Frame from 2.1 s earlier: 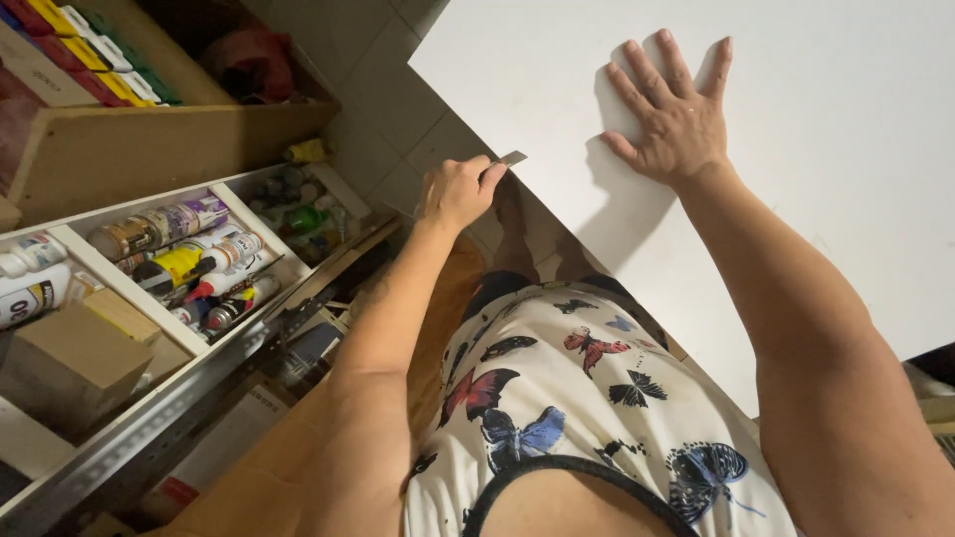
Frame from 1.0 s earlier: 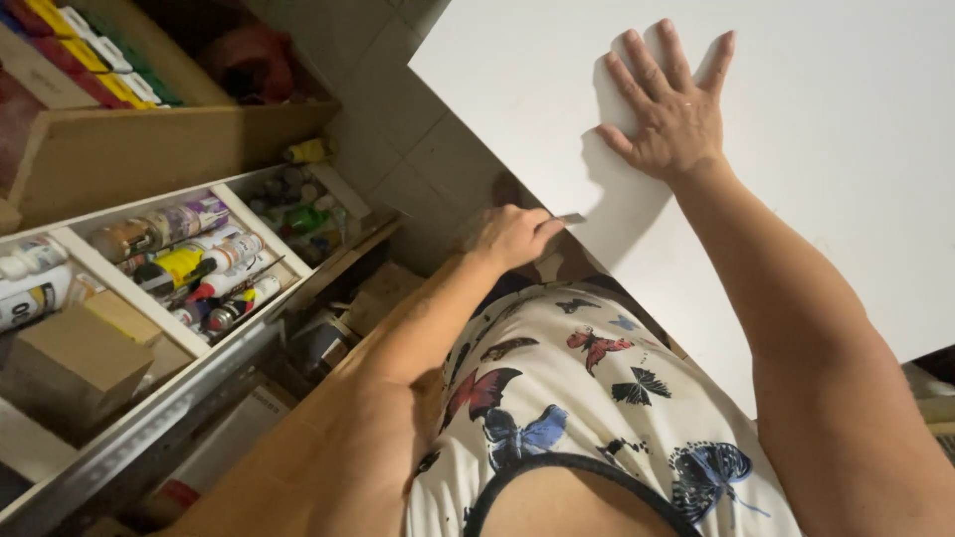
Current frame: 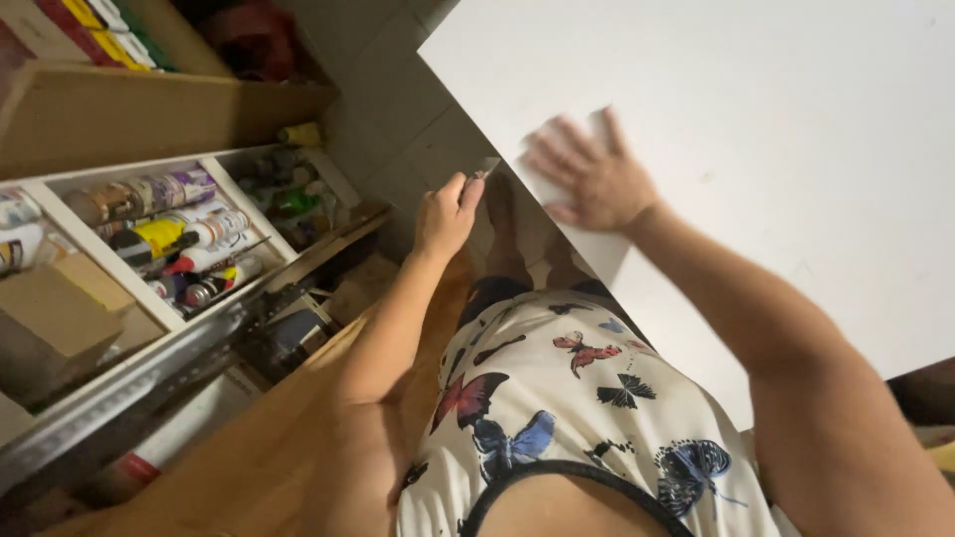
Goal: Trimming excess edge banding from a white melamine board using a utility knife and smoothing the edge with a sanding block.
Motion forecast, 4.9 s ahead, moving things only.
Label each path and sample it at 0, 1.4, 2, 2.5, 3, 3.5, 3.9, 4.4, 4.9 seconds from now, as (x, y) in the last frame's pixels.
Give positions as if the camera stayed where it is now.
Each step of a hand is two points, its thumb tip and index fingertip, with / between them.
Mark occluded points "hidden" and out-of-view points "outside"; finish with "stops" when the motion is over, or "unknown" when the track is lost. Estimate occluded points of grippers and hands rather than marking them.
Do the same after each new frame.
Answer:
small metal knife blade: (486, 167) (506, 161) (514, 169) (514, 167) (528, 179) (538, 187) (535, 184) (555, 215) (478, 207)
left hand: (480, 182)/(467, 201) (505, 170)/(487, 186) (516, 177)/(496, 189) (516, 175)/(499, 186) (532, 188)/(513, 197) (539, 194)/(522, 202) (536, 193)/(521, 201) (549, 225)/(537, 234) (479, 221)/(470, 236)
right hand: (543, 203)/(524, 148) (531, 216)/(506, 147) (538, 218)/(519, 157) (534, 225)/(518, 156) (541, 221)/(531, 169) (551, 218)/(542, 178) (554, 211)/(537, 176) (560, 214)/(554, 201) (540, 210)/(509, 171)

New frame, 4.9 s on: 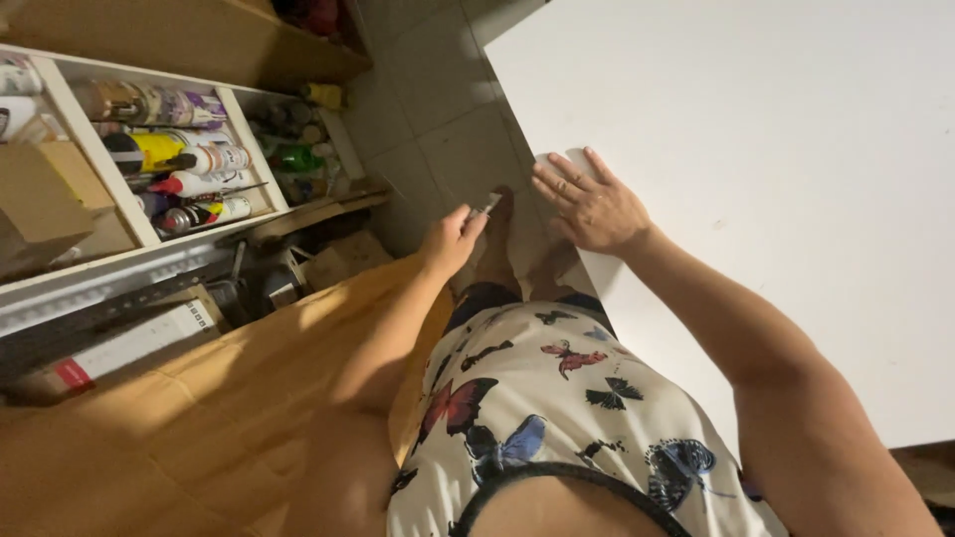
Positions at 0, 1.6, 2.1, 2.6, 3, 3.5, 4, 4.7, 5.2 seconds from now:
white melamine board: (768, 179) (768, 179) (768, 179) (768, 179) (768, 179) (807, 219) outside (944, 193) (806, 220)
folded brown and white sandpaper: hidden hidden (452, 20) (528, 158) (559, 177) (519, 203) (626, 178) outside outside
right hand: (548, 221)/(531, 176) (491, 88)/(490, 69) (566, 172)/(574, 147) (645, 377)/(627, 365) (625, 323)/(635, 284) (724, 399)/(722, 395) outside outside (696, 399)/(686, 403)

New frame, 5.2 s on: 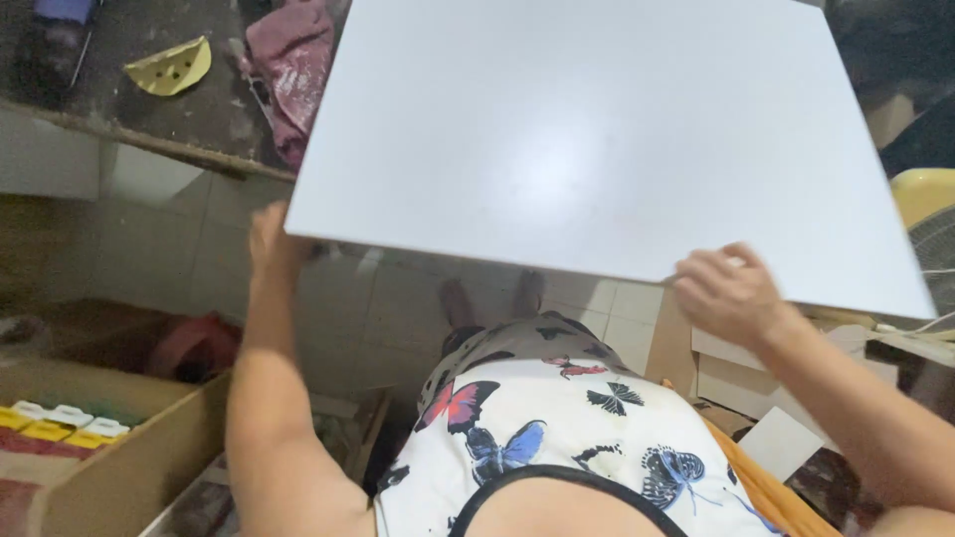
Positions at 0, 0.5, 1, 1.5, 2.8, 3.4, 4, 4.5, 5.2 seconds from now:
white melamine board: (597, 134) (580, 149) (567, 124) stops
folded brown and white sandpaper: (327, 196) (378, 318) (388, 279) (494, 269) (444, 262) (306, 258) (402, 250) (357, 237) (450, 259)
left hand: (303, 230)/(298, 227) (390, 296)/(380, 299) (392, 272)/(385, 272) (498, 264)/(483, 289) (434, 247)/(438, 242) (302, 251)/(305, 254) (386, 240)/(394, 241) (374, 241)/(390, 252) (456, 259)/(461, 257)
right hand: (679, 283)/(679, 291) (586, 294)/(585, 300) (586, 290)/(581, 286) (506, 151)/(502, 109) (509, 154)/(507, 103) (512, 159)/(509, 107) (513, 158)/(510, 106) (509, 156)/(505, 105) (520, 164)/(515, 117)

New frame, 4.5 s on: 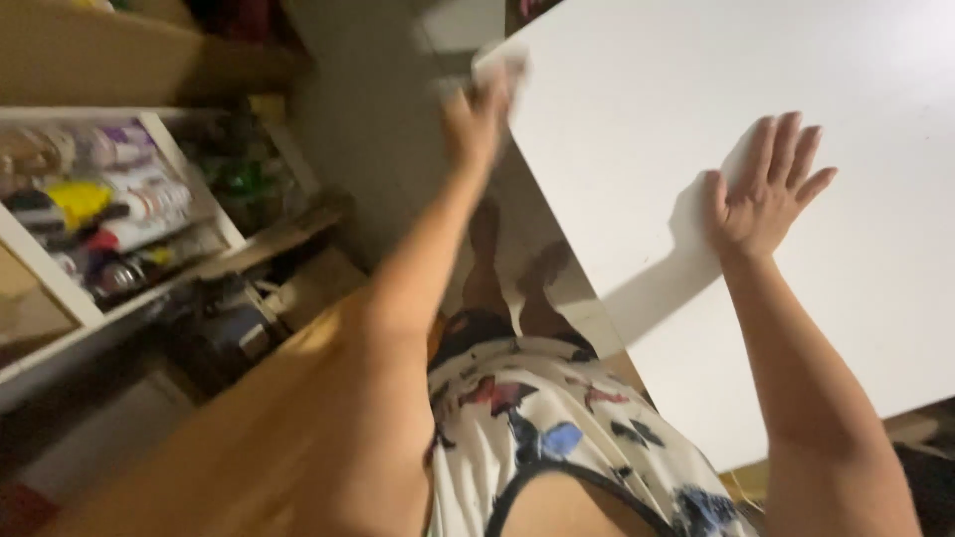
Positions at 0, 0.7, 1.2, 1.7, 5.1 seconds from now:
folded brown and white sandpaper: (500, 78) (553, 195) (589, 283) (617, 348) (689, 473)
left hand: (512, 102)/(509, 124) (559, 203)/(561, 202) (593, 278)/(582, 280) (621, 333)/(606, 344) (687, 451)/(689, 457)
right hand: (716, 173)/(775, 123) (713, 190)/(765, 144) (794, 367)/(821, 340) (794, 368)/(823, 331) unknown

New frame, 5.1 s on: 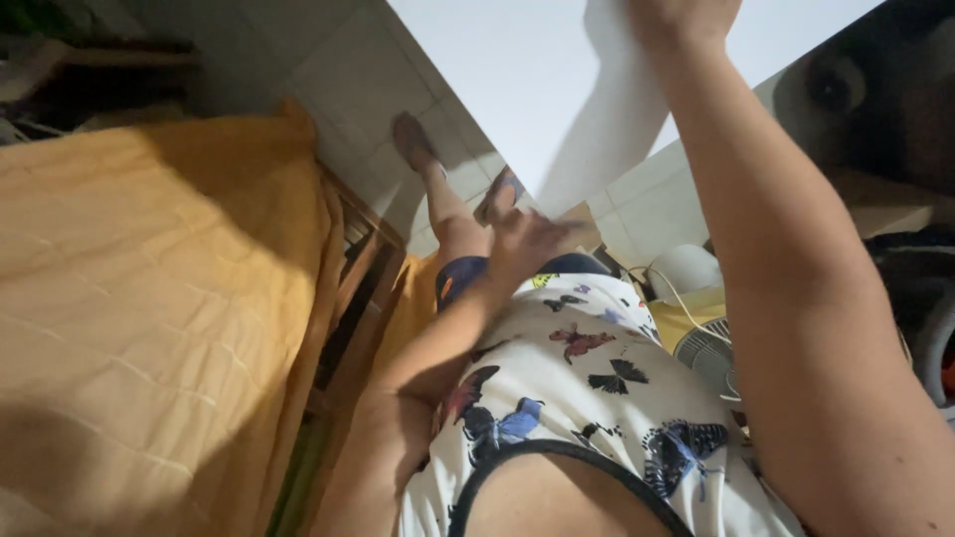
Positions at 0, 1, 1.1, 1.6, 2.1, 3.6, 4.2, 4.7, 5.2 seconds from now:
folded brown and white sandpaper: (555, 236) (503, 152) (540, 201) (486, 129) (460, 81) outside outside outside outside
left hand: (551, 207)/(551, 211) (504, 138)/(481, 156) (540, 190)/(519, 184) (491, 116)/(492, 130) (463, 84)/(461, 117) outside outside outside outside

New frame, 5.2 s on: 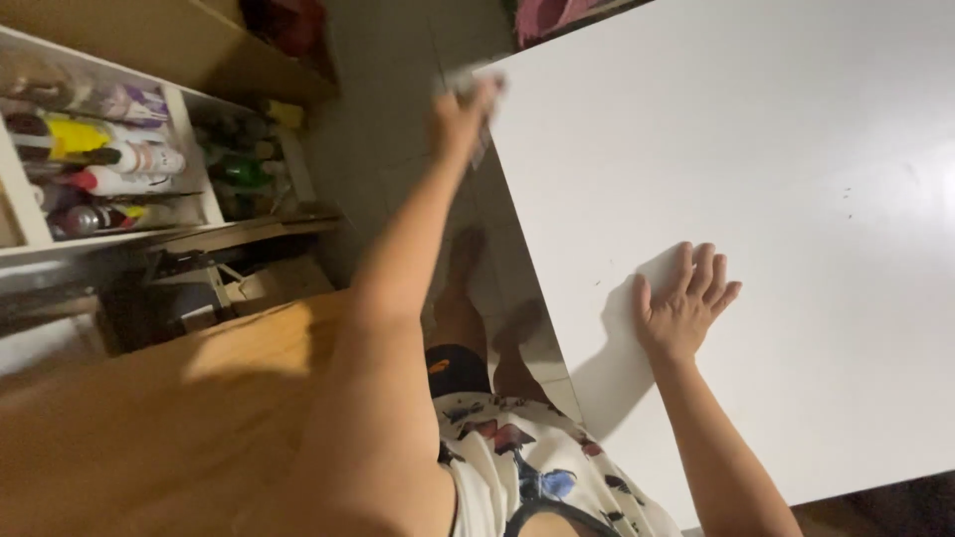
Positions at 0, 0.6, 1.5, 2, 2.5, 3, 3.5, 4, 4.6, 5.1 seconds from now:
folded brown and white sandpaper: (480, 98) outside outside outside outside outside outside outside outside hidden
wooden sanding block: hidden hidden hidden hidden outside (458, 117) (495, 160) (502, 172) (492, 141) (513, 213)
left hand: (487, 89)/(484, 111) outside outside unknown
right hand: (643, 285)/(690, 251) (519, 237)/(515, 184) (583, 170)/(623, 120) (588, 168)/(616, 133) (592, 151)/(620, 111) (599, 163)/(631, 120) (598, 174)/(638, 134) (595, 162)/(639, 122) stops

